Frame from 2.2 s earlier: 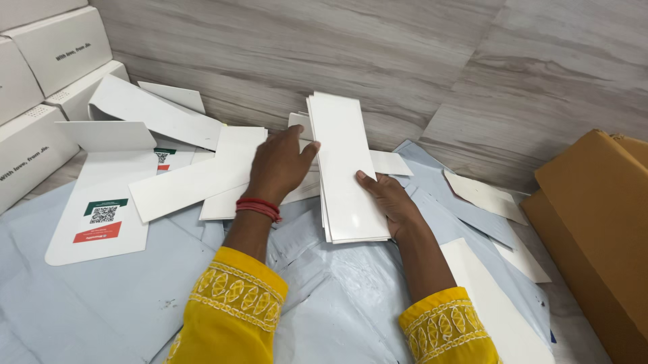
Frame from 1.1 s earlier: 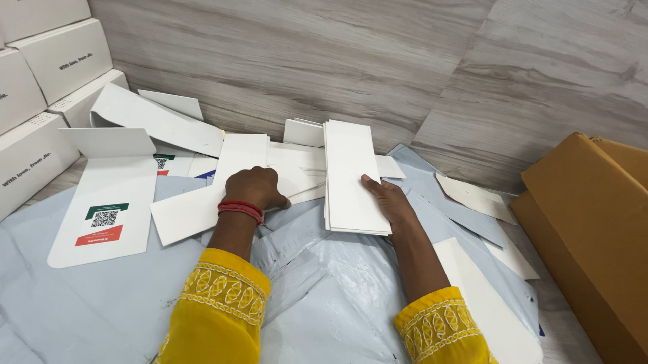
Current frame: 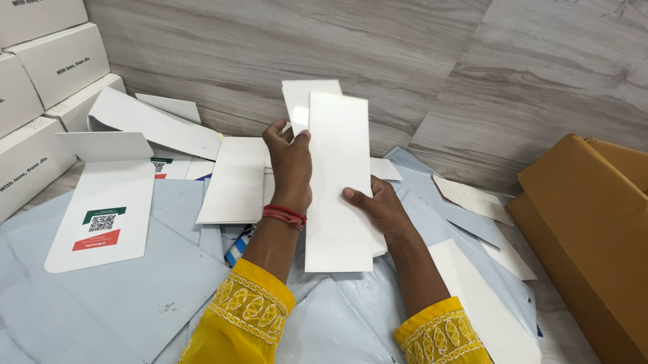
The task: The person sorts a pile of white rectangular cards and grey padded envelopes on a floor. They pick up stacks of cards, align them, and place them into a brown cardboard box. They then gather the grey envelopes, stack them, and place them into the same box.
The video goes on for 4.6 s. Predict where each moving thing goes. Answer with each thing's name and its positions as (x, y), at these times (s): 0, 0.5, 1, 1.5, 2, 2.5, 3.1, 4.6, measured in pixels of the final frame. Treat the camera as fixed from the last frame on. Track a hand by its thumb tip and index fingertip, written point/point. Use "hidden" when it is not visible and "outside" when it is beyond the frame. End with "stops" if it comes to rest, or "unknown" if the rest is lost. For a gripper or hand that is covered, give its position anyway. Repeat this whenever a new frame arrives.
stack of white cards: (337, 177) (447, 150) (430, 149) (365, 159) outside outside hidden hidden
stack of white cards: (235, 180) (235, 180) (235, 180) (235, 180) (235, 180) (235, 180) (235, 180) (250, 172)
left hand: (304, 129)/(291, 122) (427, 151)/(415, 136) (395, 182)/(382, 185) (354, 171)/(358, 176) (610, 218)/(594, 236) outside (503, 281)/(492, 229) (277, 201)/(268, 206)
right hand: (342, 192)/(345, 183) (448, 158)/(429, 147) (430, 160)/(430, 146) (376, 241)/(375, 194) outside outside (541, 241)/(553, 226) (288, 194)/(291, 194)

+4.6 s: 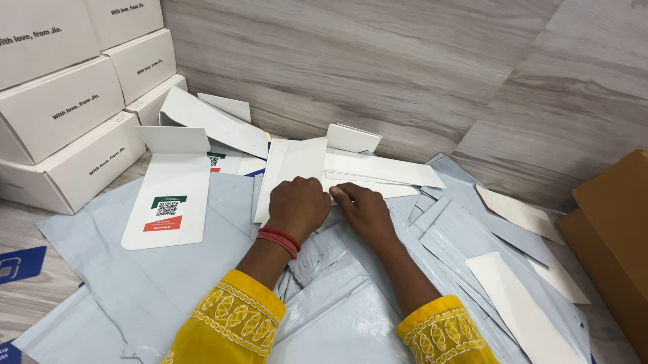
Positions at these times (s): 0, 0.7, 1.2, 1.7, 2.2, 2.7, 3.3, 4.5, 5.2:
stack of white cards: (302, 167) (371, 190) (369, 187) (364, 186) (361, 189) (354, 189) (364, 186) (364, 193) (341, 174)
white rectangular card: hidden (286, 180) (287, 173) (289, 148) (291, 148) (316, 167) (361, 186) hidden hidden
white rectangular card: hidden hidden hidden hidden hidden hidden (248, 199) (323, 149) hidden
left hand: (323, 196)/(313, 201) (344, 170)/(359, 168) (319, 202)/(298, 181) (279, 177)/(284, 167) (281, 163)/(272, 165) (312, 148)/(311, 126) (341, 181)/(339, 166) (289, 138)/(283, 115) (324, 172)/(324, 167)
right hand: (334, 191)/(336, 191) (385, 176)/(390, 178) (382, 176)/(390, 174) (380, 175)/(388, 171) (375, 175)/(386, 171) (373, 176)/(384, 168) (374, 176)/(397, 167) (381, 168)/(376, 167) (410, 164)/(401, 161)

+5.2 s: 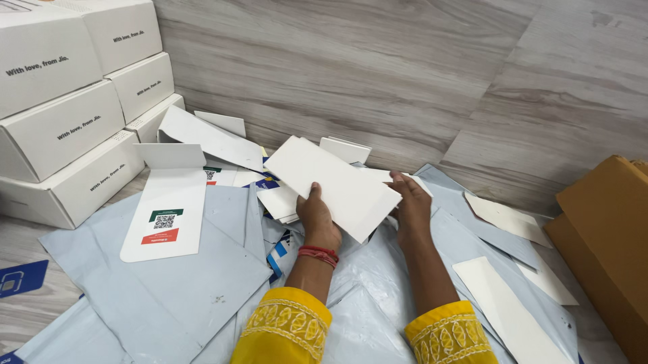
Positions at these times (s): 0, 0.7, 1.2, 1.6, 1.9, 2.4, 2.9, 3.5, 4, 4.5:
stack of white cards: (332, 187) (335, 187) (339, 189) (339, 193) (340, 195) (339, 194) (343, 200) (334, 196) stops
white rectangular card: hidden (375, 182) (376, 182) (376, 182) (376, 182) (378, 174) (366, 165) (334, 189) stops
left hand: (316, 186)/(315, 182) (320, 185)/(325, 178) (331, 190)/(329, 181) (329, 179)/(329, 177) (326, 178)/(329, 179) (323, 178)/(326, 178) (325, 173)/(329, 177) (321, 178)/(329, 179) stops
right hand: (396, 176)/(389, 173) (381, 197)/(393, 195) (376, 211)/(382, 195) (374, 212)/(384, 193) (379, 210)/(390, 195) (414, 185)/(412, 189) (394, 188)/(391, 182) (397, 204)/(399, 197) (382, 210)/(395, 204) (385, 212)/(394, 187)

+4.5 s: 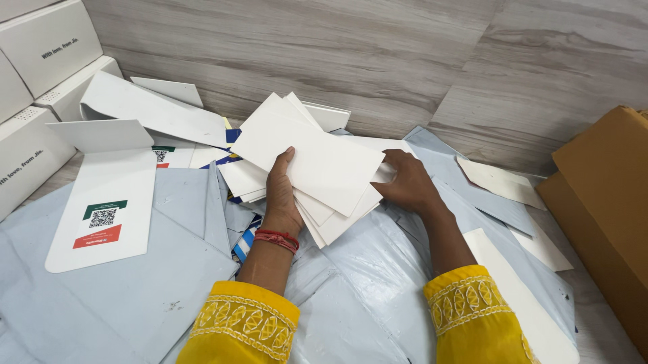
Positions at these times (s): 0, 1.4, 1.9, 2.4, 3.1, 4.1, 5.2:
stack of white cards: (308, 168) (288, 163) (285, 162) (299, 158) (291, 158) (301, 161) (358, 124)
white rectangular card: (308, 160) (285, 160) (283, 158) (297, 156) hidden hidden hidden
white rectangular card: (380, 148) (375, 151) (373, 153) (403, 73) (293, 154) hidden hidden
left hand: (290, 147)/(301, 144) (279, 150)/(286, 144) (277, 149)/(286, 144) (293, 153)/(302, 142) (296, 154)/(293, 146) (284, 144)/(292, 140) (349, 148)/(338, 134)
right hand: (369, 184)/(378, 155) (365, 167)/(374, 164) (358, 194)/(374, 164) (405, 145)/(432, 127) (380, 132)/(375, 136) (364, 187)/(373, 173) (376, 130)/(372, 130)

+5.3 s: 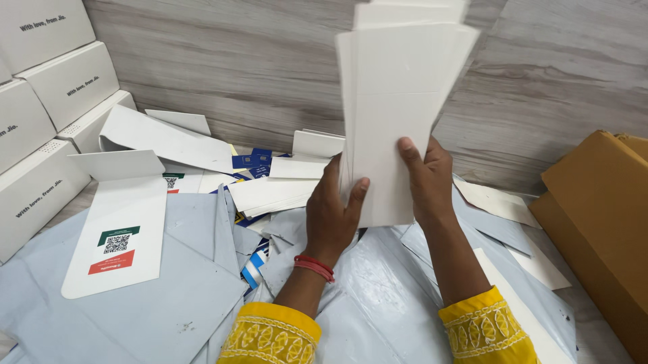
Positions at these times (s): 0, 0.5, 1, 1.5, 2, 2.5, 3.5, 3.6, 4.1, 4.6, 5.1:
stack of white cards: (395, 116) (418, 101) (375, 129) (362, 121) (558, 171) outside hidden hidden hidden hidden hidden
white rectangular card: (299, 168) (299, 168) (299, 168) (299, 168) (299, 168) (299, 168) (299, 168) (299, 168) (285, 167) (279, 186) (278, 183)
left hand: (367, 181)/(344, 157) (368, 187)/(356, 163) (350, 180)/(338, 166) (349, 180)/(341, 173) (589, 187)/(548, 188) outside (352, 192)/(334, 177) (324, 193)/(303, 179) (304, 188)/(274, 186) (309, 187)/(277, 185) (315, 187)/(277, 178)
right hand: (404, 140)/(395, 142) (422, 142)/(402, 136) (369, 165)/(370, 153) (378, 241)/(387, 162) (633, 243)/(619, 205) outside (403, 234)/(410, 215) (360, 223)/(365, 204) (301, 176)/(316, 158) (316, 204)/(315, 177) (323, 205)/(323, 179)

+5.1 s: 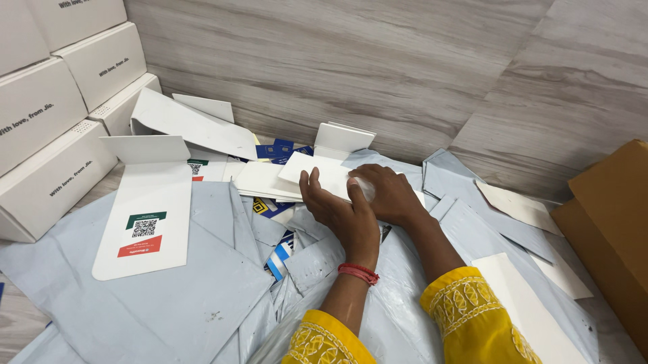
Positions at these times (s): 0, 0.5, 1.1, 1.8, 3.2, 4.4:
white rectangular card: (329, 177) (338, 146) (293, 165) (276, 165) (274, 173) (259, 178)
white rectangular card: hidden (293, 182) (372, 194) (376, 173) (282, 165) hidden
left hand: (351, 182)/(313, 171) (366, 177)/(351, 163) (313, 180)/(305, 176) (298, 181)/(286, 179) (304, 181)/(278, 178) (296, 179)/(274, 181)
right hand: (352, 201)/(353, 174) (386, 147)/(357, 148) (377, 171)/(373, 163) (362, 200)/(378, 152) (352, 208)/(363, 177) (352, 212)/(366, 187)

